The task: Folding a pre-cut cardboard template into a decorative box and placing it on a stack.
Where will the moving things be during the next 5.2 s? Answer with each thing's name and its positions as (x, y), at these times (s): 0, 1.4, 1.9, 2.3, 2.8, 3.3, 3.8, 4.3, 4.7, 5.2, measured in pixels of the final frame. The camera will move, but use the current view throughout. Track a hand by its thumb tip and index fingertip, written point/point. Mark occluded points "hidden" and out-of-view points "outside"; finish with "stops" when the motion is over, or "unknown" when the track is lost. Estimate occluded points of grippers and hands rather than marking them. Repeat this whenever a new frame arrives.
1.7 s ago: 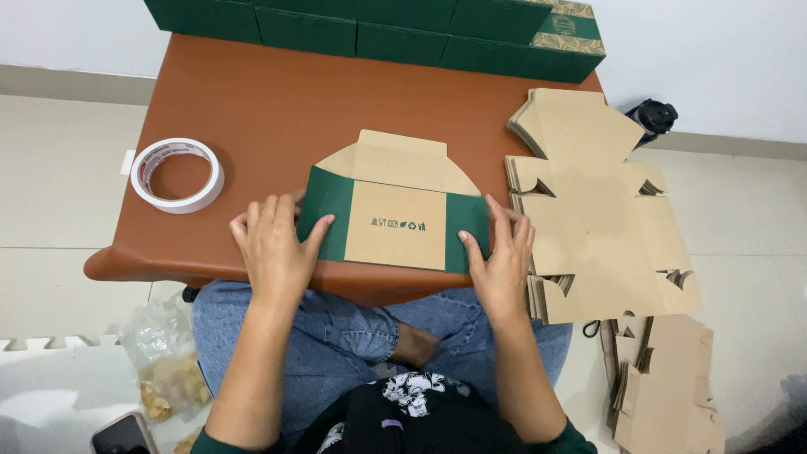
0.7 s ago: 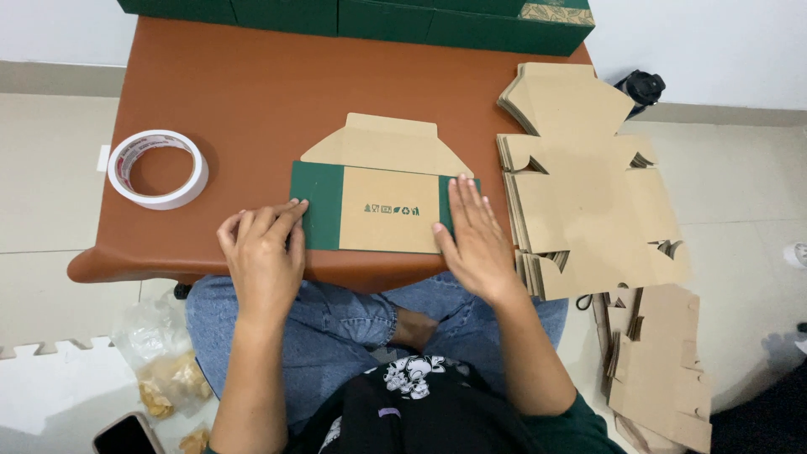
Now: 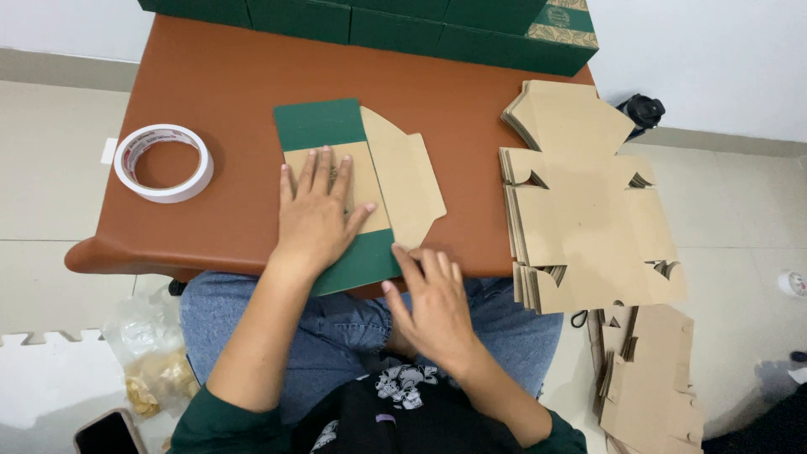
green and brown cardboard box template: (353, 192) (349, 193) (354, 198) (369, 193) (400, 179) (391, 178) (358, 181) (355, 182) (351, 179) (350, 176)
left hand: (365, 201)/(348, 166) (378, 209)/(370, 170) (391, 225)/(393, 189) (409, 237)/(400, 201) (307, 217)/(326, 177) (319, 224)/(321, 176) (304, 211)/(269, 153) (222, 181)/(269, 145) (198, 172)/(257, 143) (223, 180)/(285, 147)
right hand: (388, 283)/(396, 249) (406, 201)/(414, 164) (424, 221)/(437, 219) (440, 218)/(450, 223) (498, 199)/(504, 205) (484, 187)/(500, 155) (348, 222)/(351, 174) (354, 188)/(361, 152) (360, 188)/(376, 147) (333, 183)/(335, 143)

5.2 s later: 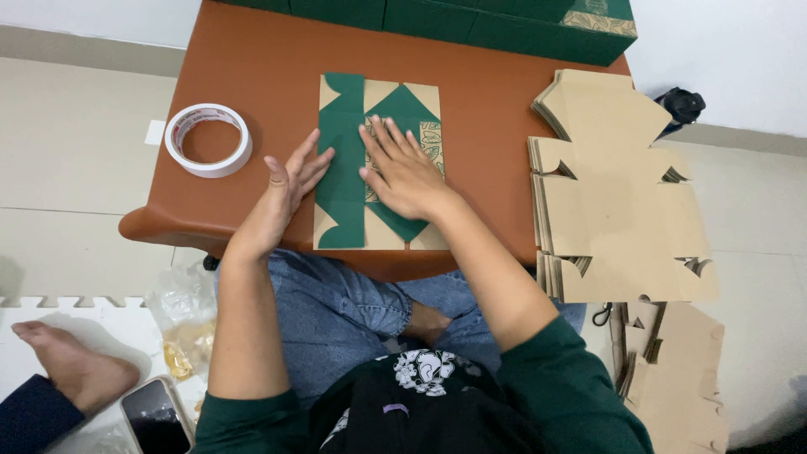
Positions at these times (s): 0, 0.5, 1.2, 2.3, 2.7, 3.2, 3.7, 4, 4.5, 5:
green and brown cardboard box template: (380, 161) (382, 166) (379, 162) (395, 147) (394, 149) (387, 129) (398, 129) (401, 141) (408, 157) (405, 149)
left hand: (261, 158)/(319, 131) (307, 167)/(321, 136) (342, 196)/(339, 150) (410, 234)/(431, 202) (375, 208)/(386, 193) (380, 211)/(386, 199) (392, 210)/(391, 158) (388, 231)/(399, 223) (384, 259)/(393, 244) (422, 272)/(427, 228)
right hand: (363, 168)/(366, 130) (355, 219)/(362, 170) (384, 135)/(410, 103) (459, 191)/(461, 178) (445, 144)/(439, 130) (418, 103)/(422, 75) (479, 189)/(464, 171) (482, 238)/(466, 234) (485, 255)/(470, 257) (447, 269)/(433, 251)

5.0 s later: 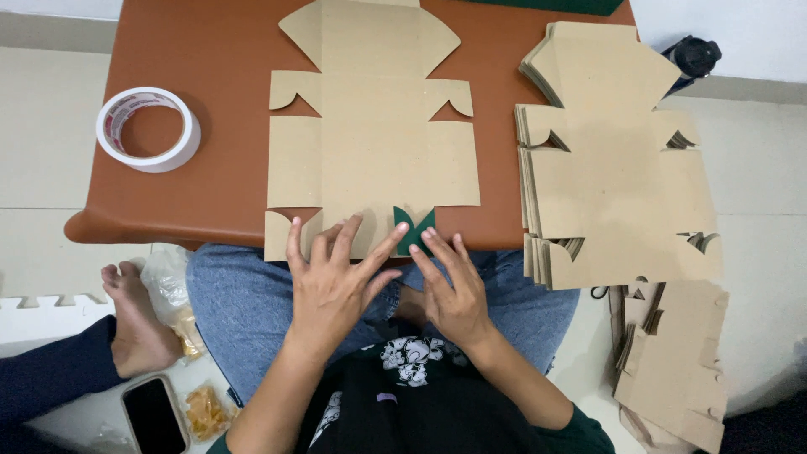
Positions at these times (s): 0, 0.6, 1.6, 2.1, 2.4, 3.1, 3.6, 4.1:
left hand: (399, 268)/(401, 222) (400, 238)/(396, 231) (406, 240)/(403, 201) (407, 239)/(405, 203) (407, 239)/(404, 202) (404, 241)/(400, 200) stops
right hand: (427, 264)/(409, 246) (436, 239)/(445, 220) (425, 169)/(415, 138) (425, 166)/(423, 121) (429, 141)/(423, 105) (418, 112)/(418, 77) (365, 56)/(409, 26) (379, 89)/(412, 54)

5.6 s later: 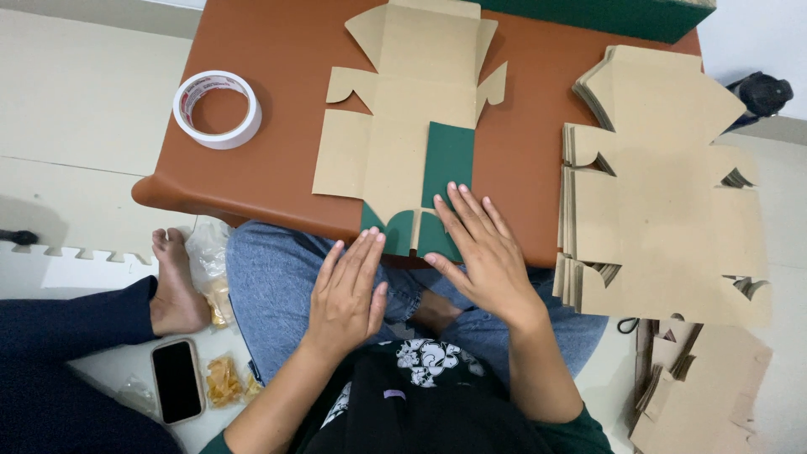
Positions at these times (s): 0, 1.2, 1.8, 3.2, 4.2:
green and brown cardboard box template: (406, 129) (427, 128) stops
left hand: (387, 282)/(381, 235) (376, 216)/(387, 180) (416, 157)/(401, 117) (427, 108)/(393, 51) (405, 45)/(396, 12)

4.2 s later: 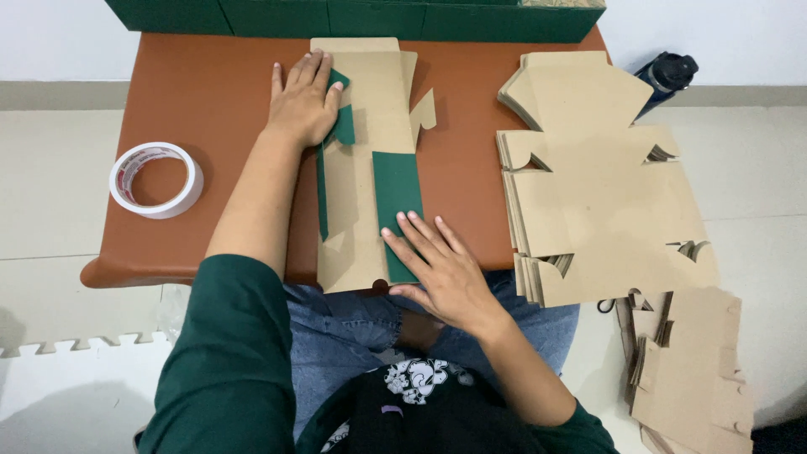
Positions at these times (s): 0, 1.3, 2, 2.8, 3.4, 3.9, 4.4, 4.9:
green and brown cardboard box template: (367, 159) (350, 201) (343, 206) (339, 204) (366, 192) (374, 176) (382, 168) (378, 161)
left hand: (336, 86)/(324, 57) (276, 250)/(228, 234) (400, 249)/(404, 244) (411, 252)/(411, 254) (358, 264)/(374, 266) (417, 310)/(379, 291) (333, 265)/(318, 246) (311, 258)/(312, 262)
right hand: (390, 291)/(387, 232) (506, 272)/(509, 236) (474, 252)/(468, 253) (450, 257)/(446, 261) (485, 261)/(466, 236) (405, 240)/(373, 222) (391, 237)/(392, 235) (394, 231)/(393, 228)

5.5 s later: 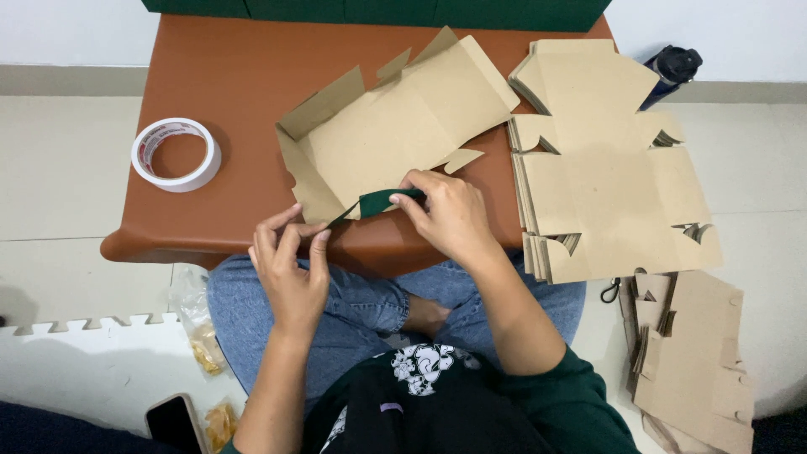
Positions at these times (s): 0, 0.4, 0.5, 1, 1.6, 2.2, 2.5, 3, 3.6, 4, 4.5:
green and brown cardboard box template: (391, 131) (391, 135) (391, 135) (391, 135) (390, 137) (390, 135) (392, 136) (391, 136) (395, 125) (395, 126) (351, 140)
left hand: (324, 227)/(324, 232) (348, 217)/(333, 224) (348, 213)/(335, 223) (350, 216)/(342, 222) (353, 216)/(345, 222) (363, 207)/(362, 201) (360, 200)/(362, 190) (356, 197)/(358, 199) (361, 199)/(364, 200) (379, 206)/(384, 206) (319, 217)/(357, 195)
right hand: (404, 200)/(405, 200) (398, 202)/(400, 199) (398, 202)/(399, 200) (395, 200)/(395, 196) (389, 200)/(389, 196) (398, 191)/(386, 201) (433, 172)/(410, 158) (447, 179)/(432, 177) (417, 178)/(407, 183) (414, 181)/(410, 193) (417, 216)/(407, 192)

